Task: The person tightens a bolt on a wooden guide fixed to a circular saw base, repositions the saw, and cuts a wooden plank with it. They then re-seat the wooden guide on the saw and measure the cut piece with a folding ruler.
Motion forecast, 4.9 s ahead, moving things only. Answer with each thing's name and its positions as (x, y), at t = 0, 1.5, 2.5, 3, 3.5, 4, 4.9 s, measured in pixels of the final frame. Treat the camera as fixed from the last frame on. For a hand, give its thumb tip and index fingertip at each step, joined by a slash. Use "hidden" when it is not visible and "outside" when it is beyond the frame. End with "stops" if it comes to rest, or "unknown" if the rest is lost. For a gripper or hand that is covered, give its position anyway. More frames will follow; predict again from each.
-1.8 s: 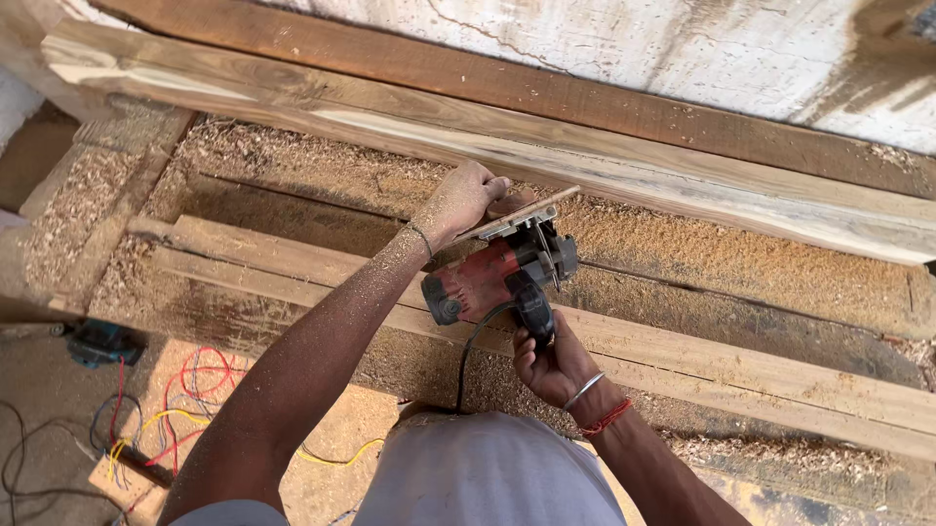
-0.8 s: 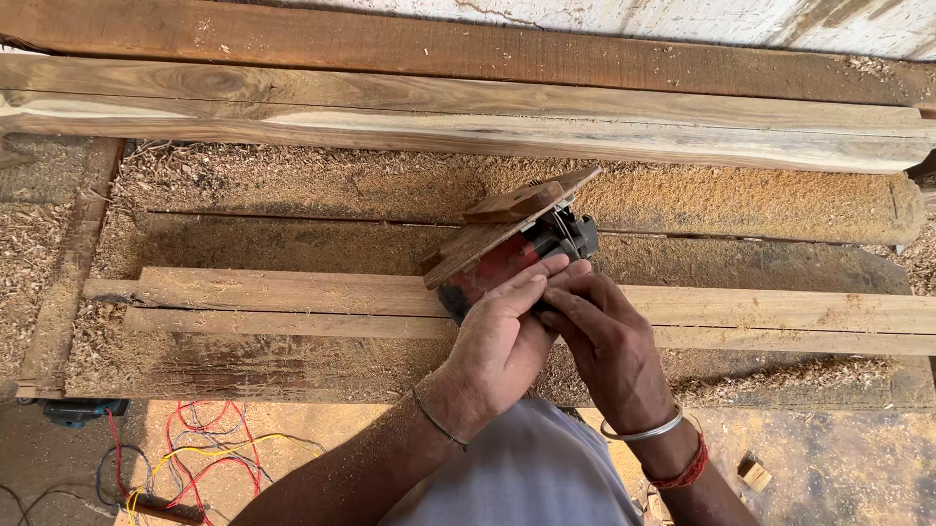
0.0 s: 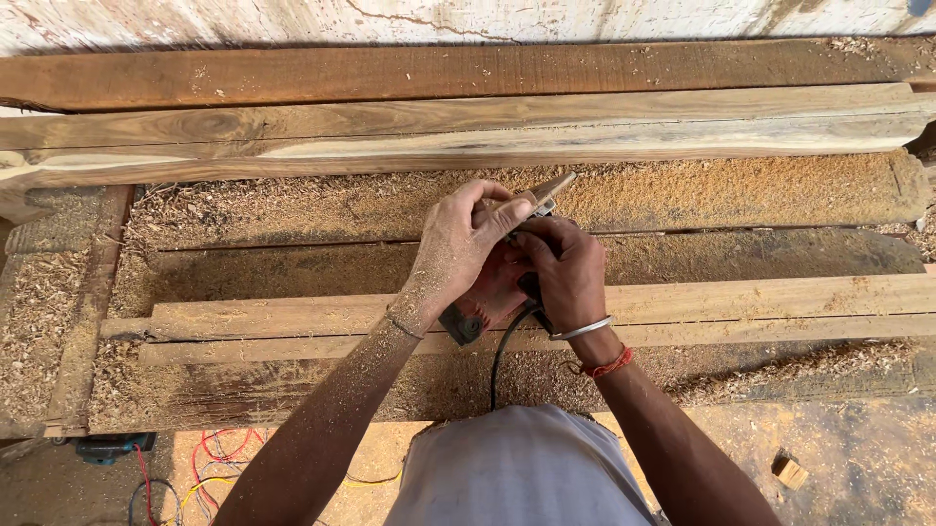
left hand: (527, 203)/(505, 201) (507, 273)/(530, 264) (498, 246)/(525, 233) (495, 244)/(527, 223) (500, 251)/(523, 236) (507, 259)/(527, 237) (517, 274)/(515, 236)
right hand: (527, 235)/(518, 229) (526, 234)/(523, 224) (528, 292)/(528, 271) (521, 293)/(513, 266) (539, 236)/(536, 228) (537, 231)/(533, 225) (530, 230)/(524, 225)

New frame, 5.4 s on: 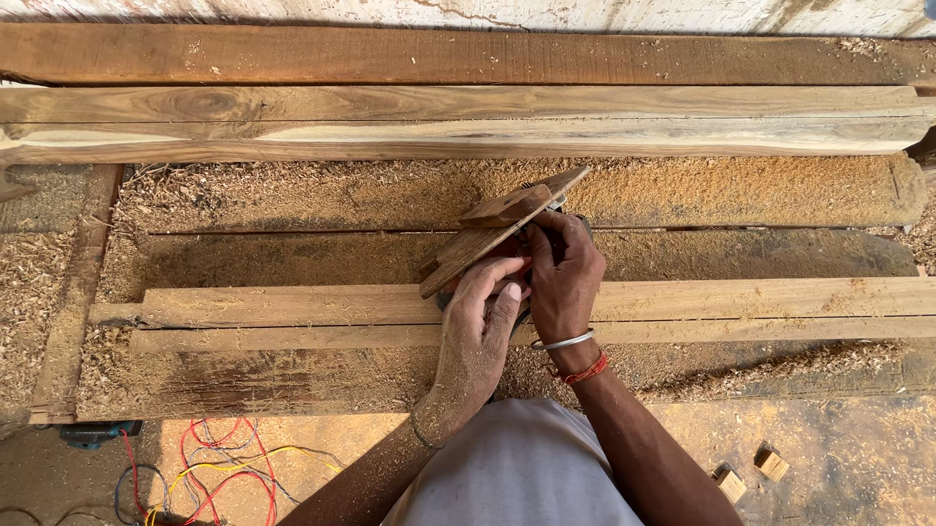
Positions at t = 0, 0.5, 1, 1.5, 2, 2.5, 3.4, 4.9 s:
red circular saw with patterned wooden base plate: (506, 244) (509, 260) stops
wooden guide strip with bolts: (506, 207) (525, 202) stops
left hand: (516, 282)/(518, 259) (518, 215)/(513, 189) (521, 217)/(520, 195) stops
right hand: (533, 227)/(533, 221) (533, 226)/(534, 223) (534, 228)/(537, 228) (529, 229)/(533, 227) (526, 233)/(533, 235) (531, 230)/(533, 228) (530, 235)/(529, 223) (539, 219)/(516, 236)

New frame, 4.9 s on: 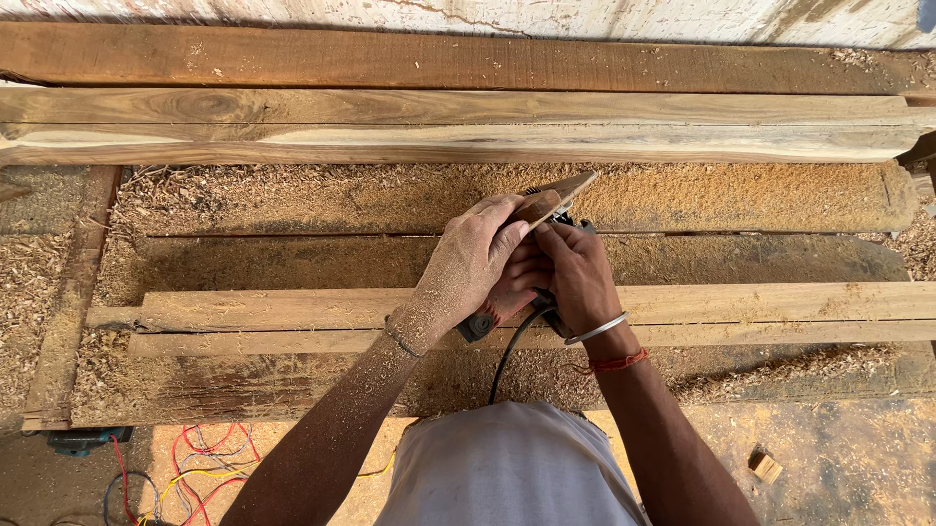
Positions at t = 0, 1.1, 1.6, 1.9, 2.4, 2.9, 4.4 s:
right hand: (542, 223)/(518, 240) (541, 224)/(529, 231) (543, 222)/(518, 241) (541, 230)/(533, 227) (540, 222)/(526, 236) (544, 232)/(525, 242) (532, 238)/(525, 232)

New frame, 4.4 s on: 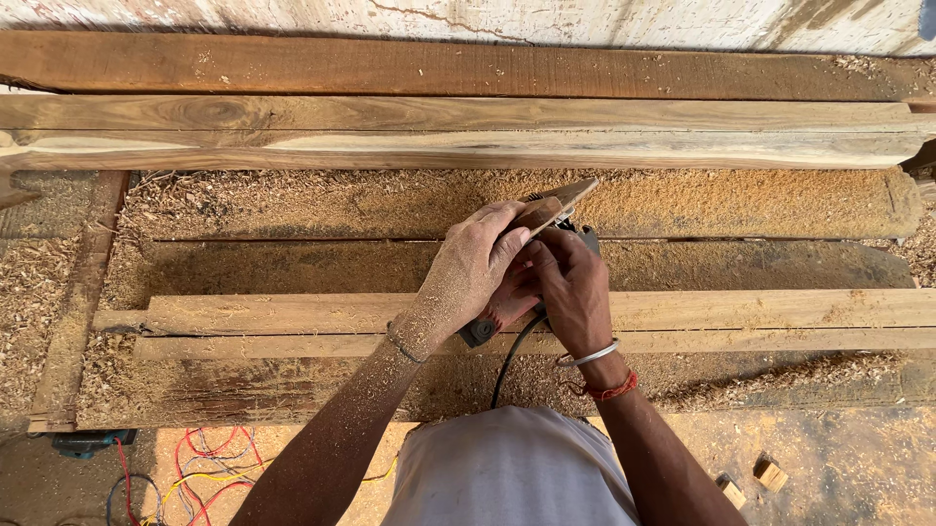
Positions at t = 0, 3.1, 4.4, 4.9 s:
red circular saw with patterned wooden base plate: (516, 272) (531, 271) (536, 293) (520, 345)
wooden guide strip with bolts: (535, 215) (526, 217) (512, 274) (543, 332)
left hand: (525, 229)/(524, 207) (530, 247)/(521, 207) (517, 346)/(524, 278) (538, 418)/(573, 361)
right hand: (535, 243)/(527, 237) outside (665, 301)/(625, 337) (630, 371)/(632, 414)

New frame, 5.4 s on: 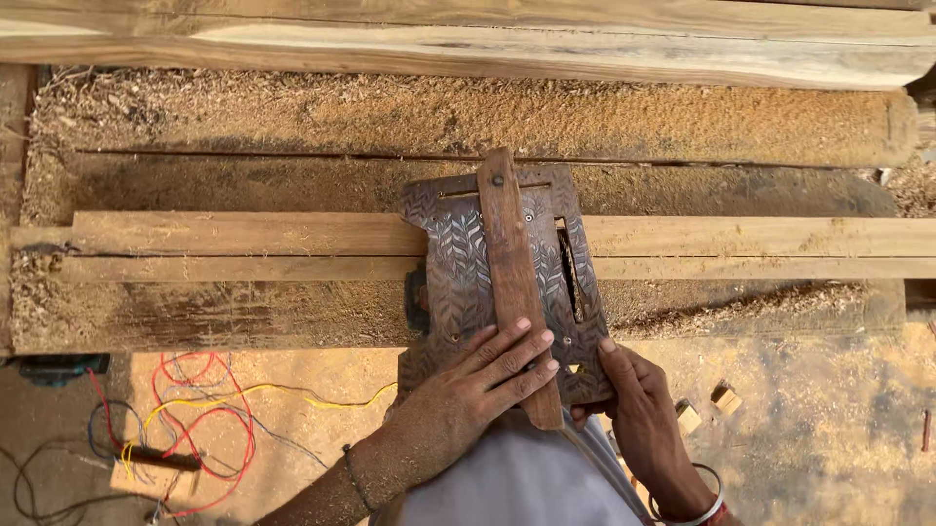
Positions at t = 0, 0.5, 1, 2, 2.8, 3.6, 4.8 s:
red circular saw with patterned wooden base plate: (500, 292) (505, 294) (503, 299) (513, 295) (508, 298) (514, 299) (506, 311)
left hand: (512, 406)/(556, 360) (500, 241)/(491, 172) (481, 195)/(454, 187) (499, 173)/(473, 173) (491, 186)/(473, 199) (487, 173)/(469, 196) (488, 177)/(480, 185)
right hand: (611, 344)/(572, 369) (613, 343)/(573, 370) (522, 422)/(614, 336) (516, 410)/(622, 328) (510, 418)/(619, 336) (556, 176)/(539, 183) (530, 180)/(510, 168)

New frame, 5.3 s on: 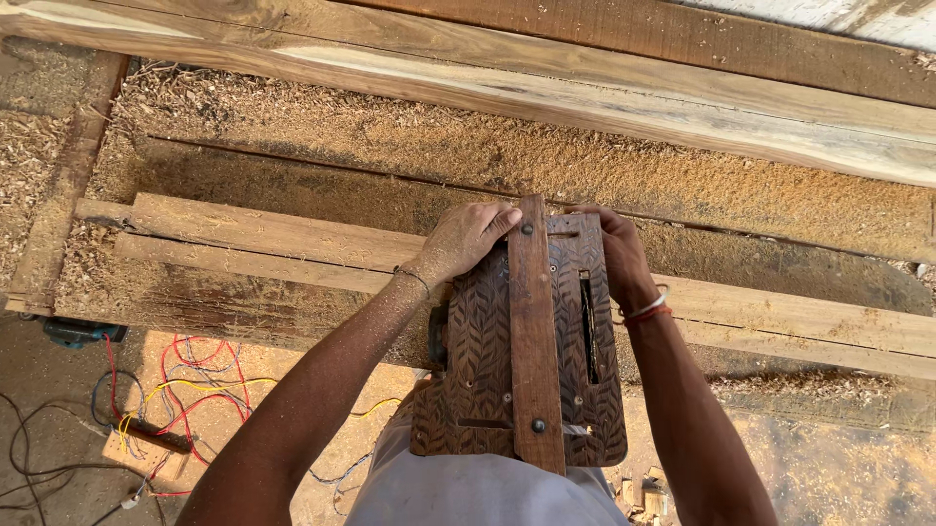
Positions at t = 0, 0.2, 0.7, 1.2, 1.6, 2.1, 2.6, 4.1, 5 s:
wooden guide strip with bolts: (534, 333) (537, 333) (535, 331) (536, 327) (536, 325) (539, 324) (545, 326) (550, 321) (532, 322)
left hand: (519, 215)/(505, 223) (518, 232)/(516, 206) (516, 234)/(508, 222) (515, 237)/(514, 207) (520, 233)/(518, 219) (520, 235)/(516, 209) (524, 236)/(524, 203) (522, 234)/(509, 198) (511, 236)/(497, 202)
right hand: (582, 219)/(570, 216) (656, 263)/(646, 256) (534, 484)/(587, 428) (522, 477)/(567, 424) (521, 477)/(560, 422) (529, 479)/(566, 427) (538, 478)/(574, 432) (568, 481)/(594, 427) (551, 421)/(554, 399)

